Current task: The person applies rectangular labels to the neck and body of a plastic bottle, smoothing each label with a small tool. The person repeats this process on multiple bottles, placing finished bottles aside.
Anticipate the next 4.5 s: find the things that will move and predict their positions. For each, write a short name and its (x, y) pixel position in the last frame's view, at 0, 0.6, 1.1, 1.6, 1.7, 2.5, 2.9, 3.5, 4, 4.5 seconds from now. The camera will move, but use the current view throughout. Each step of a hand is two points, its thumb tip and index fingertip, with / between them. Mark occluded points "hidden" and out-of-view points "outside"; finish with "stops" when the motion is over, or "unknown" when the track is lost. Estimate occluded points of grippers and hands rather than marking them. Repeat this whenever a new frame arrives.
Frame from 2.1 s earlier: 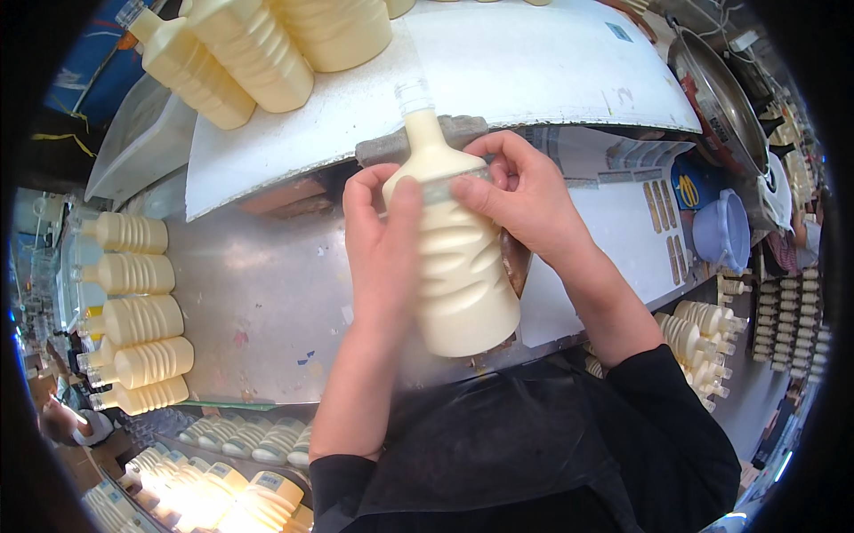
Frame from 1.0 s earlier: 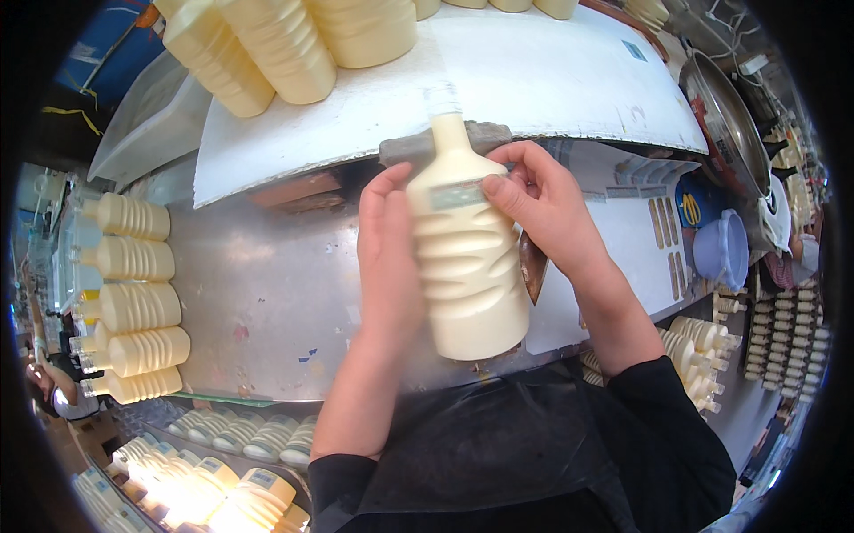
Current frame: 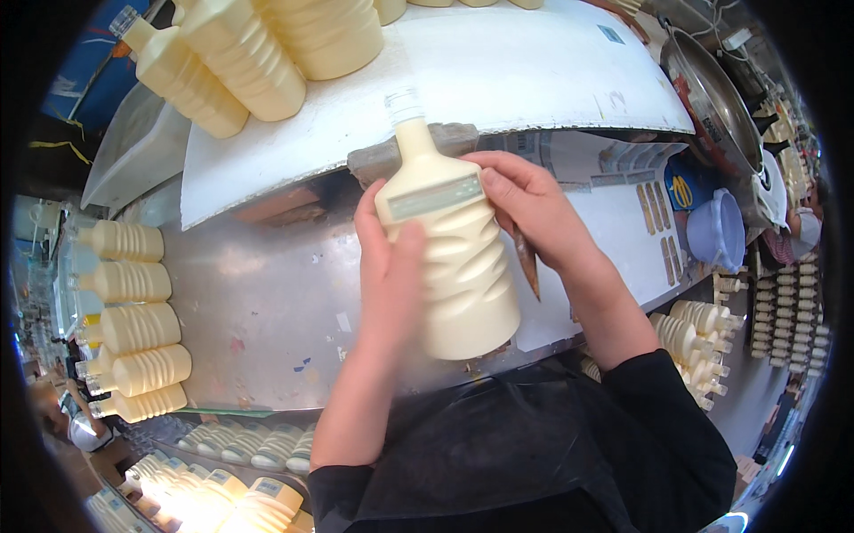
flat brown scraper: (526, 260) (519, 271) (521, 266) (529, 262) (531, 284) (529, 311) (533, 301) (541, 281) (528, 255) (522, 259)
left hand: (416, 219)/(381, 184) (397, 195)/(385, 182) (383, 193)/(391, 180) (371, 210)/(368, 184) (409, 240)/(352, 194) (441, 281)/(373, 212) (470, 274)/(388, 206) (447, 257)/(365, 200) (376, 201)/(375, 188) (363, 198)/(375, 183)
right hand: (477, 170)/(457, 164) (457, 181)/(458, 171) (469, 167)/(453, 166) (486, 178)/(463, 162) (499, 194)/(479, 165) (508, 225)/(485, 186) (506, 229)/(485, 188) (514, 206)/(495, 172) (472, 170)/(456, 172) (465, 170)/(455, 174)

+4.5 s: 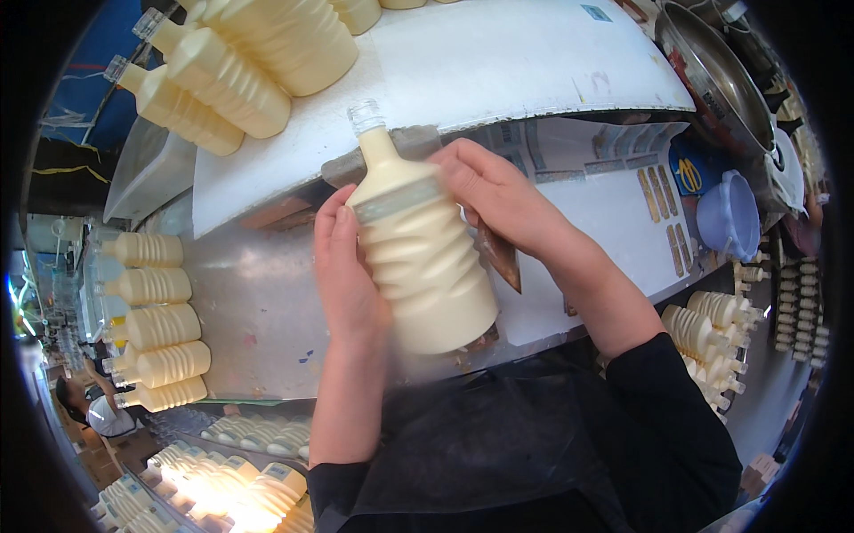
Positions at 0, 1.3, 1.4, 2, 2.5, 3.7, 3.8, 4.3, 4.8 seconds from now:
flat brown scraper: (499, 253) (510, 253) (509, 254) (497, 263) (494, 262) (488, 239) (488, 239) (500, 231) (493, 244)
left hand: (341, 204)/(356, 188) (331, 206)/(373, 184) (332, 207)/(374, 184) (360, 200)/(377, 183) (358, 200)/(378, 182) (331, 209)/(376, 193) (335, 208)/(376, 193) (349, 214)/(387, 199) (369, 199)/(399, 194)
right hand: (435, 169)/(430, 173) (446, 172)/(436, 175) (446, 173)/(437, 177) (433, 180)/(436, 175) (435, 173)/(436, 176) (451, 171)/(432, 173) (444, 174)/(428, 176) (460, 181)/(437, 179) (438, 185)/(443, 170)

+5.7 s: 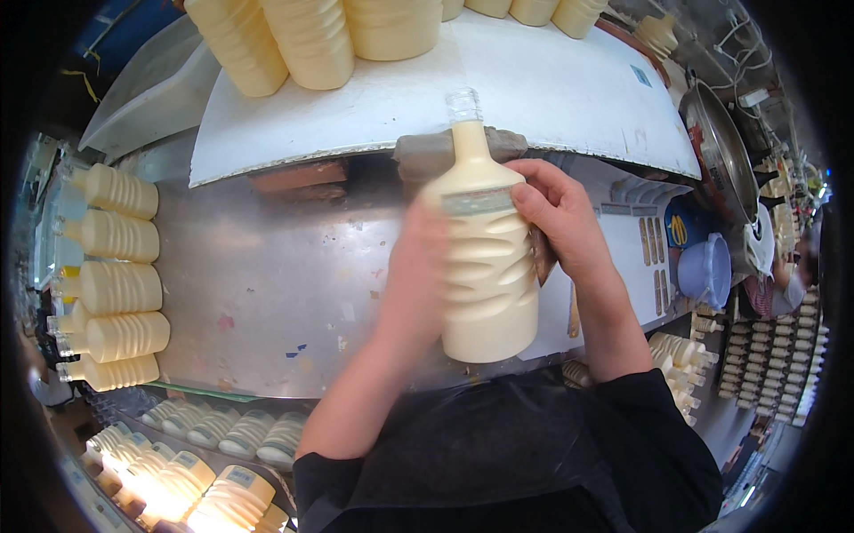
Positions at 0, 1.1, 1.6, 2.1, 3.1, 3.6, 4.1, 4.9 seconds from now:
flat brown scraper: (543, 253) (532, 259) (449, 122) (519, 147) (437, 132) (539, 190) (523, 259) (536, 264)
left hand: (438, 207)/(456, 190) (427, 183)/(439, 178) (476, 269)/(427, 204) (464, 280)/(429, 215) (506, 275)/(442, 200) (479, 206)/(424, 158) (460, 189)/(428, 165) (471, 198)/(469, 176)
right hand: (507, 187)/(498, 174) (505, 181)/(485, 175) (457, 139)/(471, 86) (527, 148)/(537, 109) (455, 166)/(452, 101) (555, 171)/(538, 149) (490, 187)/(490, 185) (521, 197)/(520, 192)

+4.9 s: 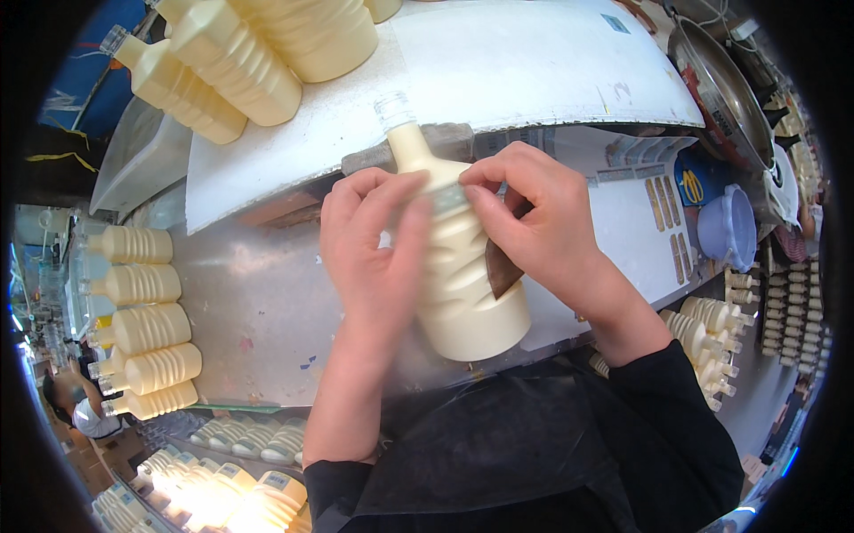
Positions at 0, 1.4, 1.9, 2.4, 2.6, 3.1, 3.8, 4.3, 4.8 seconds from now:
flat brown scraper: (504, 260) (512, 187) (517, 175) (513, 176) (515, 165) (503, 159) (541, 229) (508, 278) (493, 257)
left hand: (424, 202)/(417, 181) (427, 196)/(440, 173) (431, 190)/(442, 168) (429, 190)/(439, 168) (429, 191)/(441, 167) (427, 190)/(441, 168) (426, 201)/(437, 183) (421, 203)/(409, 174) (412, 200)/(405, 173)
right hand: (476, 190)/(476, 185) (522, 168)/(507, 139) (532, 159)/(520, 129) (522, 162)/(507, 131) (526, 154)/(512, 126) (513, 147)/(490, 123) (497, 167)/(483, 171) (459, 188)/(473, 203) (455, 180)/(475, 158)

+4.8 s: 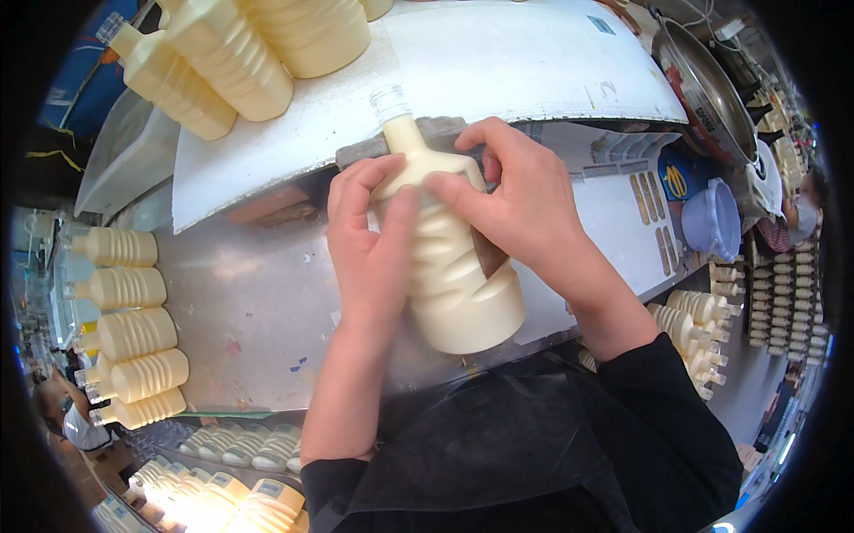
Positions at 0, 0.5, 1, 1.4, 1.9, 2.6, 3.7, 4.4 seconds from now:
flat brown scraper: (488, 249) (509, 246) (509, 249) (505, 253) (430, 188) (492, 117) (478, 132) (484, 135)
left hand: (407, 194)/(399, 167) (438, 194)/(393, 167) (406, 190)/(388, 163) (418, 193)/(389, 165) (358, 189)/(384, 168) (382, 200)/(385, 177) (350, 195)/(420, 183) (406, 212)/(400, 187)
right hand: (450, 173)/(469, 153) (455, 167)/(455, 164) (455, 169)/(458, 161) (454, 176)/(458, 168) (446, 185)/(437, 144) (500, 112)/(513, 67) (482, 124)/(487, 97) (495, 133)/(494, 115)

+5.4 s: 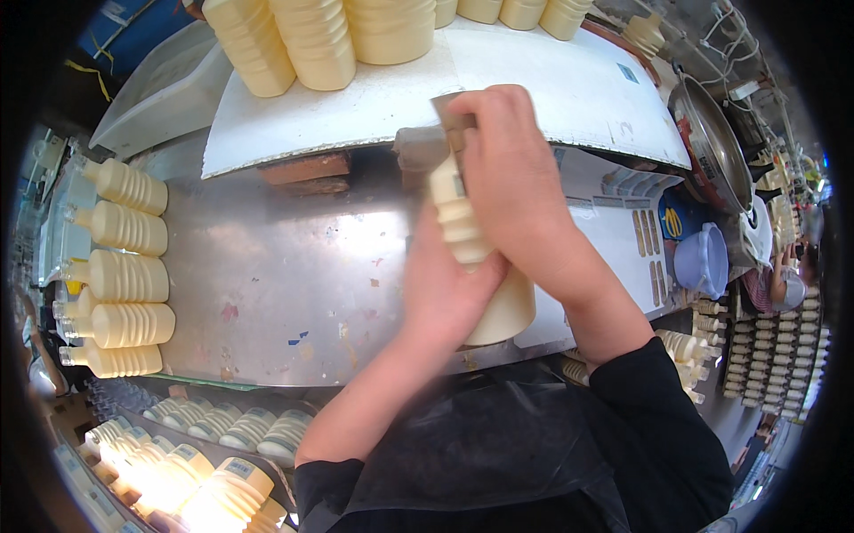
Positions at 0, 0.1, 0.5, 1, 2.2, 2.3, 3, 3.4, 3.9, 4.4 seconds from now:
cream ribbed bottle: (475, 240) (478, 239) (469, 236) (466, 236) (456, 236) (460, 235) (446, 246) (451, 236) (459, 229) (464, 226)
flat brown scraper: (451, 131) (485, 133) (507, 140) (484, 137) (598, 137) (611, 136) (607, 131) (603, 200) (593, 257) hidden
small blue rectangular label: (627, 73) (627, 73) (627, 73) (627, 73) (627, 73) (627, 73) (603, 72) (591, 110) (559, 195) (486, 288)
left hand: (509, 242)/(450, 187) (502, 252)/(439, 182) (481, 272)/(420, 186) (478, 268)/(409, 187) (468, 290)/(396, 218) (469, 290)/(397, 218) (463, 308)/(385, 233) (456, 294)/(388, 225) (453, 318)/(404, 260) (462, 288)/(408, 242)
right hand: (474, 141)/(462, 108) (504, 133)/(493, 107) (520, 149)/(516, 124) (503, 146)/(498, 111) (605, 132)/(603, 108) (620, 128)/(615, 107) (611, 94)/(606, 99) (582, 152)/(588, 128) (574, 199)/(566, 189) (512, 321)/(503, 314)

